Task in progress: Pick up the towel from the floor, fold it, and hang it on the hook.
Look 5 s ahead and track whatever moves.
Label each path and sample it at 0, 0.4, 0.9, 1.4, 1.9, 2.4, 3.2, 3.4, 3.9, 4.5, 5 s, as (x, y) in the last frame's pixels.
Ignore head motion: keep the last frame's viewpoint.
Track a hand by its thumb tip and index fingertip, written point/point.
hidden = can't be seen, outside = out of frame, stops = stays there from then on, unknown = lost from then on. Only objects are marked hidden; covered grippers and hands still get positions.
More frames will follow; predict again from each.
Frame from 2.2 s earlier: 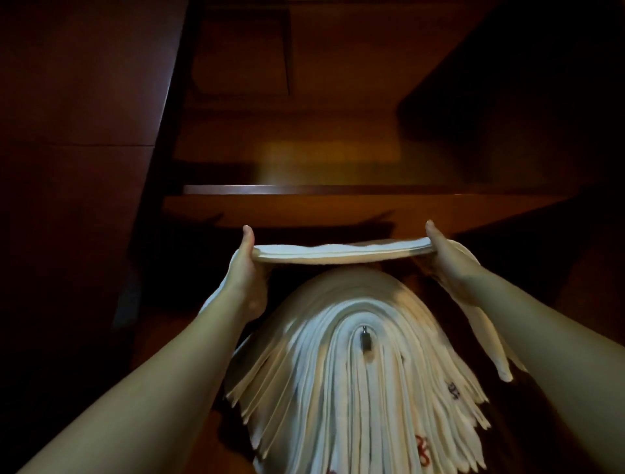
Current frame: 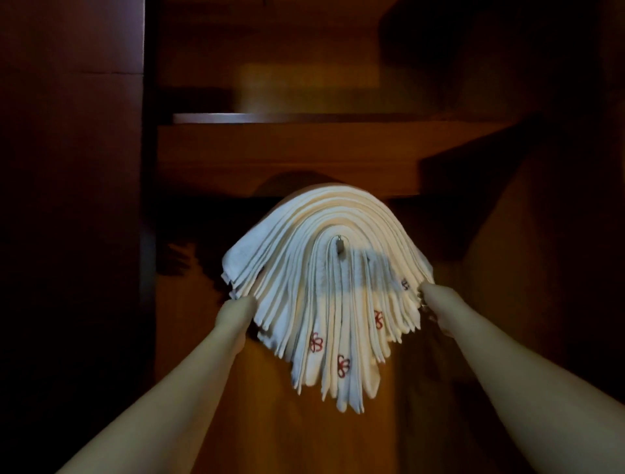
left hand: (254, 300)/(260, 300) (307, 462)/(301, 436) outside unknown
right hand: (417, 291)/(413, 293) (413, 447)/(413, 452) outside unknown

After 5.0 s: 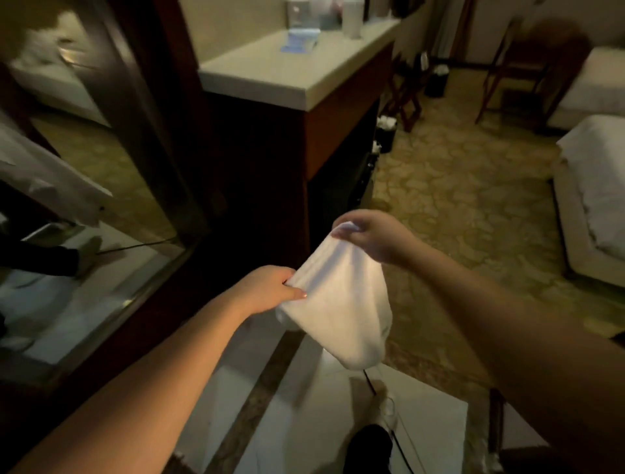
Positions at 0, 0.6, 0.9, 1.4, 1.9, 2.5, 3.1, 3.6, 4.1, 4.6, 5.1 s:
white towel with purple flower: (342, 298) outside hidden hidden hidden hidden hidden hidden hidden hidden hidden
left hand: (306, 292)/(303, 291) outside unknown
right hand: (335, 233)/(331, 234) (67, 377)/(83, 340) unknown

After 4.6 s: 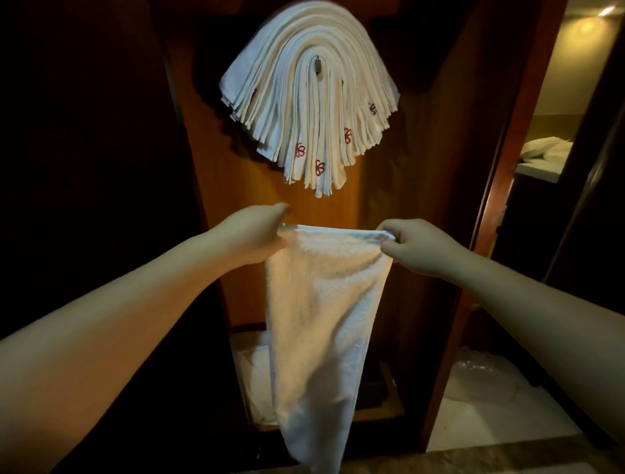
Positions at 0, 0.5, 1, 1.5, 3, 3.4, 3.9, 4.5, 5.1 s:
white towel with purple flower: (320, 332) (311, 330) (332, 345) (334, 376) (337, 391) (338, 394) (347, 343) (316, 319) (325, 323)
left hand: (285, 235)/(289, 202) (280, 219)/(281, 219) (275, 242)/(268, 247) (288, 277)/(288, 283) unknown
right hand: (378, 239)/(371, 242) (369, 227)/(361, 231) (388, 239)/(377, 244) (383, 315)/(364, 308) (354, 353)/(323, 359) (342, 305)/(324, 317) (361, 211)/(334, 223) (329, 346)/(329, 337) (338, 342)/(324, 346)

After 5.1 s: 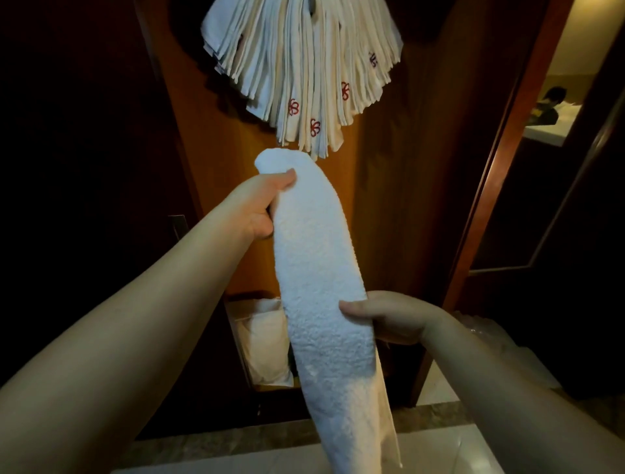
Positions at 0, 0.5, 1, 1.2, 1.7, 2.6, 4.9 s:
white towel with purple flower: (322, 288) (343, 270) (355, 196) (355, 202) (376, 200) (336, 210) (369, 65)
left hand: (304, 180)/(294, 187) (281, 210)/(294, 225) (332, 257)/(321, 220) (323, 262)/(331, 241) (249, 285)/(253, 286) (195, 249)/(201, 230) (323, 138)/(326, 154)
right hand: (335, 306)/(321, 311) (373, 190)/(342, 198) (386, 127)/(357, 141) (371, 152)/(358, 156) (422, 149)/(419, 156) (420, 180)/(403, 176) outside/(384, 29)

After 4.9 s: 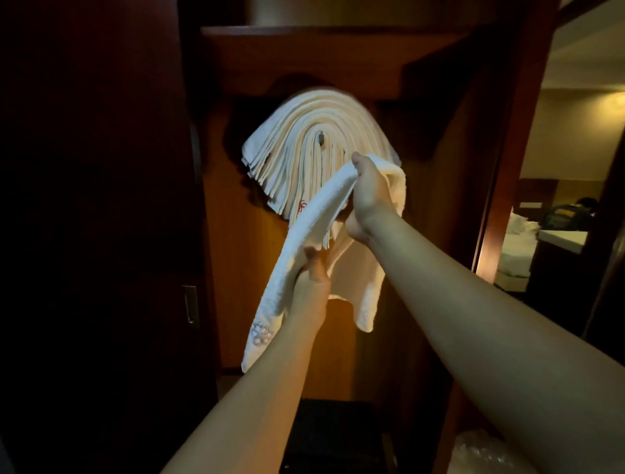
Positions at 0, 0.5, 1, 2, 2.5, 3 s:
white towel with purple flower: (337, 195) (313, 192) (303, 144) (318, 76) (321, 79) (323, 82)
left hand: (298, 244)/(308, 253) (251, 191)/(261, 191) (243, 128)/(248, 146) (268, 65)/(287, 80) unknown
right hand: (348, 156)/(349, 172) (373, 177)/(375, 185) (359, 136)/(353, 145) (364, 59)/(349, 74) unknown

